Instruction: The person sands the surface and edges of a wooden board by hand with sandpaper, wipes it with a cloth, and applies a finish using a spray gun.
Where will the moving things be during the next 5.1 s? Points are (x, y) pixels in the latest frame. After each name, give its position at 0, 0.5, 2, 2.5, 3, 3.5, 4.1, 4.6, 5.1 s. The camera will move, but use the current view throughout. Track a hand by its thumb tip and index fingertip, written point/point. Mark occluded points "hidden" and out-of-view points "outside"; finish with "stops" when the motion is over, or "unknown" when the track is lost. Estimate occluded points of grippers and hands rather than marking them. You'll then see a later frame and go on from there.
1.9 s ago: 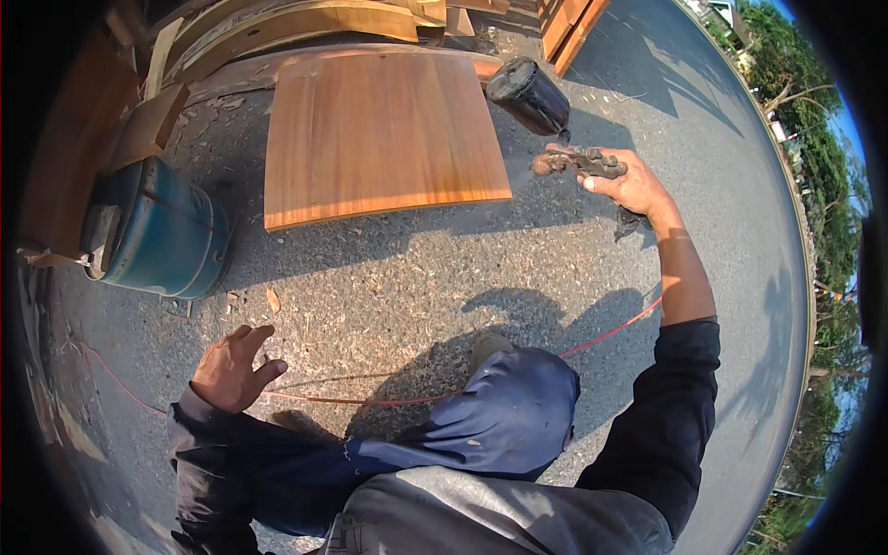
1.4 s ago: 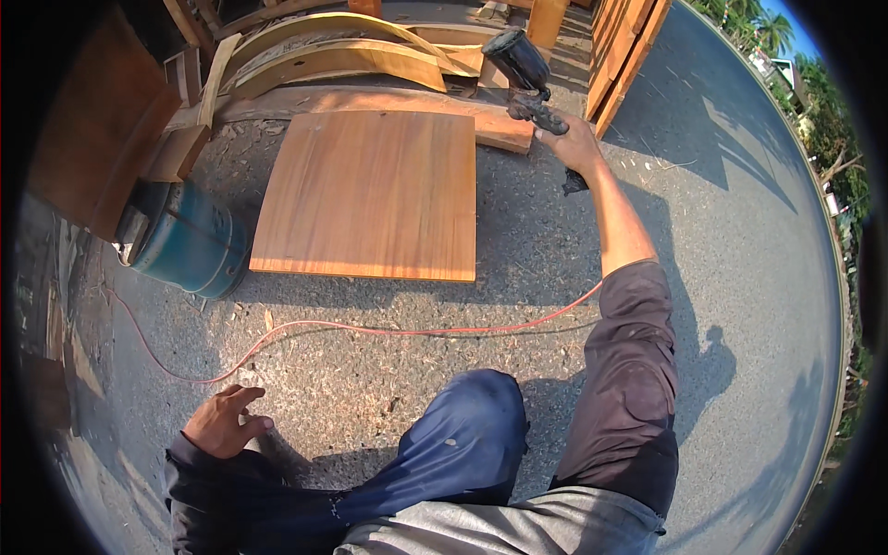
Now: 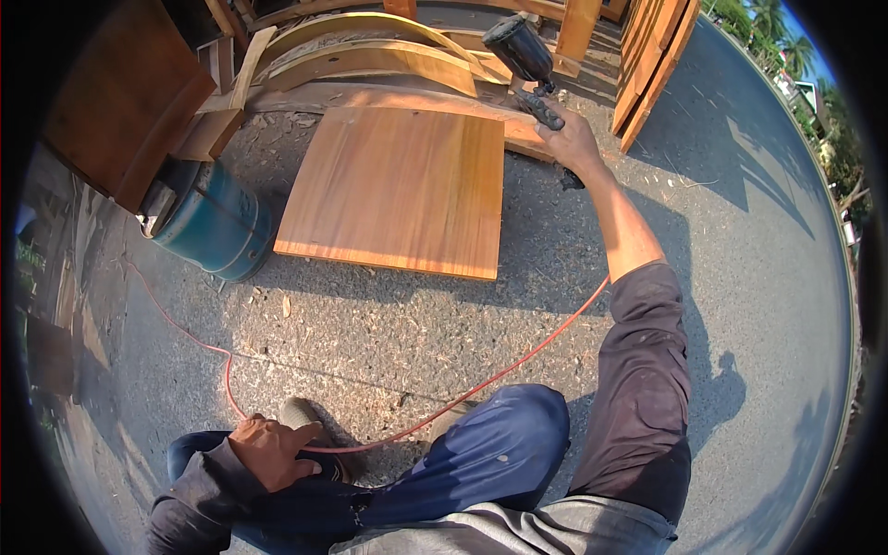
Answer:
spray gun with black cup: (537, 92) (512, 203) (470, 179) (468, 118) (471, 80) (433, 181) (438, 103) (445, 80) (393, 181)
red air hose: (388, 440) (409, 450) (401, 465) (398, 473) (395, 475) (397, 470) (392, 498) (386, 497) (386, 482)
left hand: (314, 475)/(309, 432) (319, 462)/(324, 418) (317, 482)/(328, 432) (311, 493)/(319, 439) (291, 469)/(304, 432) (284, 449)/(280, 398) (251, 445)/(249, 393) (227, 437)/(233, 391) (223, 418)/(224, 371)
right hand: (541, 130)/(538, 103) (534, 247)/(528, 224) (497, 222)/(499, 205) (485, 160)/(484, 148) (480, 118)/(473, 91) (459, 222)/(461, 203) (452, 137)/(451, 119) (453, 114)/(453, 85) (421, 220)/(418, 202)

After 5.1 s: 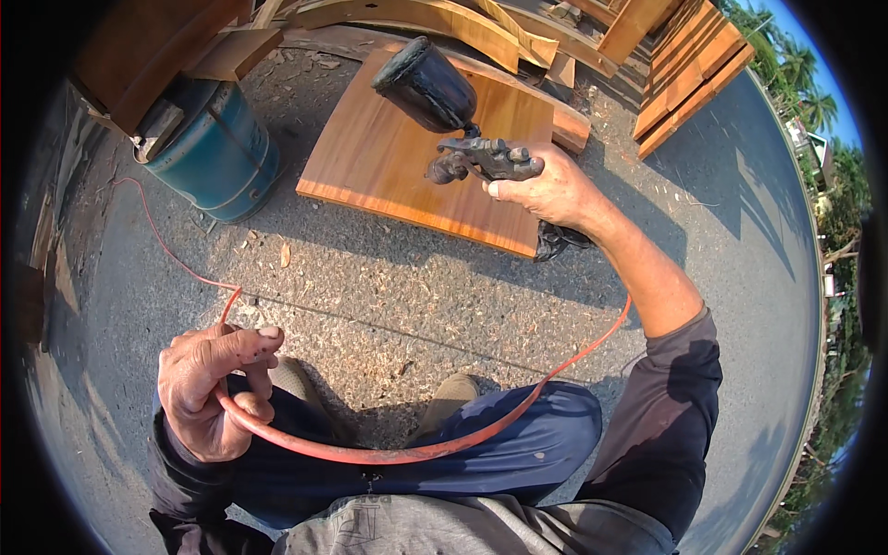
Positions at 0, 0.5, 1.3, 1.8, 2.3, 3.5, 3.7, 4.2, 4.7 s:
spray gun with black cup: (470, 139) (477, 67) (435, 104) (428, 74) (457, 22) (421, 10) (430, 7) (351, 98) (389, 60)
red air hose: (388, 456) (345, 493) (320, 500) (273, 493) (278, 464) (206, 432) (199, 422) (239, 471) (237, 484)
left hand: (279, 413)/(268, 340) (261, 437)/(244, 359) (184, 410)/(206, 313) (168, 401)/(189, 309) (135, 407)/(162, 316) (108, 366)/(155, 288) (91, 362)/(140, 286) (93, 356)/(140, 272) (96, 338)/(138, 256)
right hand: (496, 187)/(489, 167) (489, 109)/(488, 96) (453, 146)/(449, 126) (440, 114)/(445, 108) (458, 58)/(456, 37) (422, 45)/(419, 28) (426, 38)/(423, 20) (370, 140)/(363, 118) (396, 99)/(389, 82)

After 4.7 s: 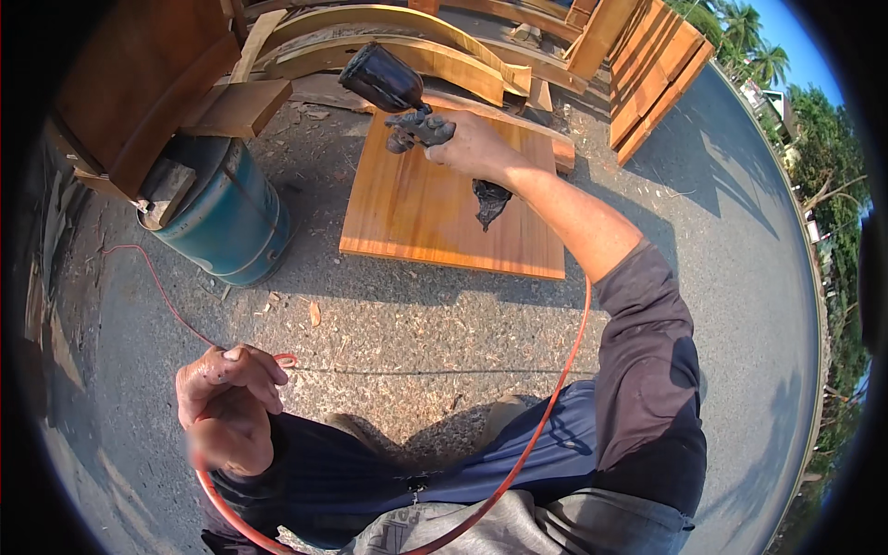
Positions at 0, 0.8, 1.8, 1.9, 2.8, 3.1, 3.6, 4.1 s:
spray gun with black cup: (418, 114) (442, 169) (498, 99) (506, 126) (547, 104) (557, 99) (587, 229) (589, 136)
red air hose: (444, 541) outside (435, 533) (443, 524) (501, 528) (518, 512) (534, 432) (535, 457)
left hand: (197, 457)/(230, 349) (199, 451)/(233, 325) (242, 467)/(257, 331) (254, 449)/(273, 319) (312, 512)/(294, 362) (353, 534)/(311, 389) (416, 410)/(374, 304) (410, 461)/(340, 342)
right hand: (431, 153)/(417, 136) (471, 209)/(458, 185) (511, 134)/(500, 112) (515, 162)/(508, 138) (550, 141)/(547, 124) (558, 133)/(559, 108) (611, 271)/(602, 247) (591, 170)/(588, 160)

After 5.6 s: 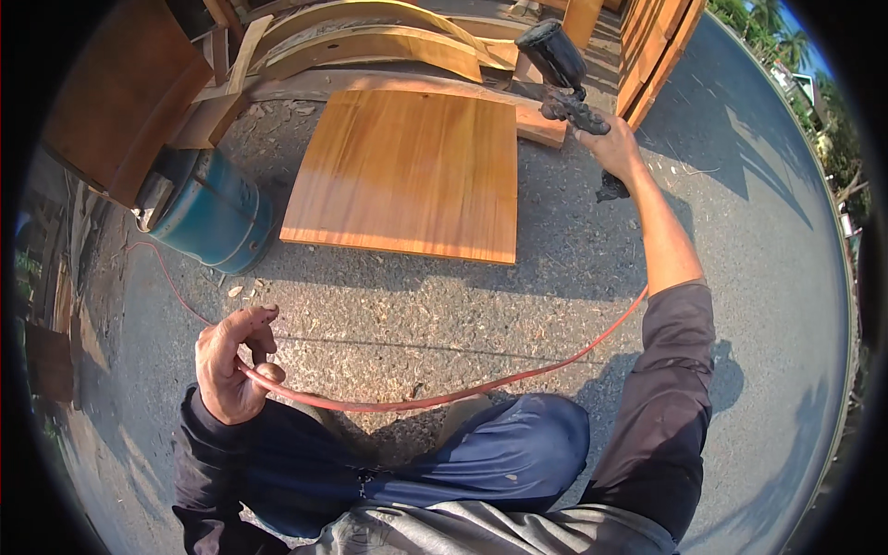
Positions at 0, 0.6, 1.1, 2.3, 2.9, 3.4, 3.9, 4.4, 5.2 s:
spray gun with black cup: (572, 96) (581, 200) (618, 322) (305, 335) (377, 287) (383, 286) (392, 299) (396, 308) hidden
red air hose: (397, 407) (419, 382) (359, 413) (276, 366) (251, 372) (188, 329) stops
left hand: (289, 373)/(266, 309) (325, 335)/(301, 279) (310, 388)/(310, 348) (174, 358)/(169, 323) (164, 348)/(155, 322) (163, 356)/(175, 318) (265, 177)/(271, 183) (280, 143)/(318, 164) (221, 125)/(274, 144)
right hand: (581, 135)/(581, 112) (593, 246)/(590, 217) (579, 359)/(599, 337) (350, 368)/(328, 338) (381, 306)/(388, 289) (379, 313)/(393, 311) (410, 319)/(420, 290) (534, 177)/(499, 184) (607, 142)/(529, 157)

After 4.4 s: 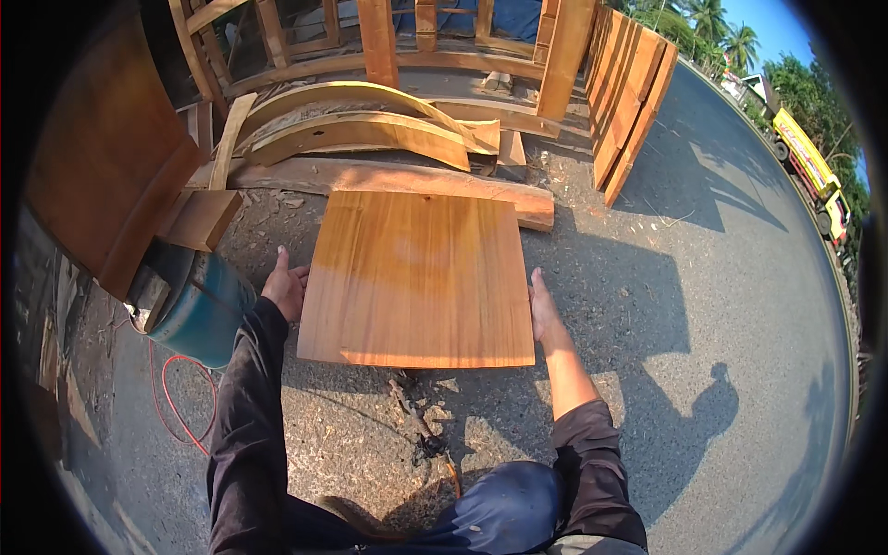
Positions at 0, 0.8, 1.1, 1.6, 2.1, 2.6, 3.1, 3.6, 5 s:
square wooden board: (419, 275) (423, 285) (519, 316) hidden hidden hidden hidden hidden hidden
left hand: (279, 247)/(318, 268) (222, 234)/(283, 259) (71, 176)/(129, 233) unknown
right hand: (536, 269)/(502, 279) (615, 241)/(541, 261) (783, 256)/(693, 298) unknown

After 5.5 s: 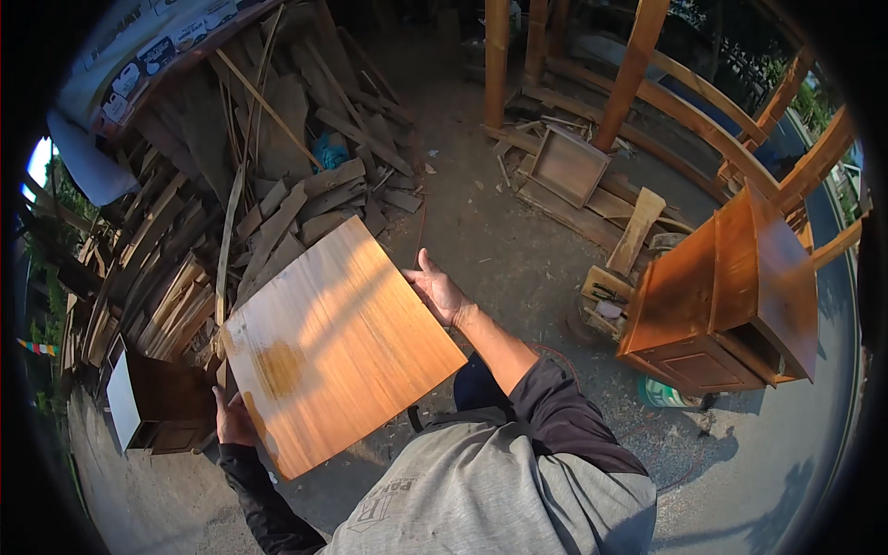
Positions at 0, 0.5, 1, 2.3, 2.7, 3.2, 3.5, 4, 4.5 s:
square wooden board: (339, 344) (366, 151) (394, 61) outside outside outside outside outside (341, 2)
left hand: (213, 387)/(253, 384) (256, 193)/(286, 195) (318, 85)/(339, 91) outside outside outside outside (340, 0)/(349, 1) (318, 7)/(325, 9)
right hand: (425, 248)/(381, 276) (426, 85)/(398, 112) (440, 26)/(421, 44) outside outside outside outside outside outside

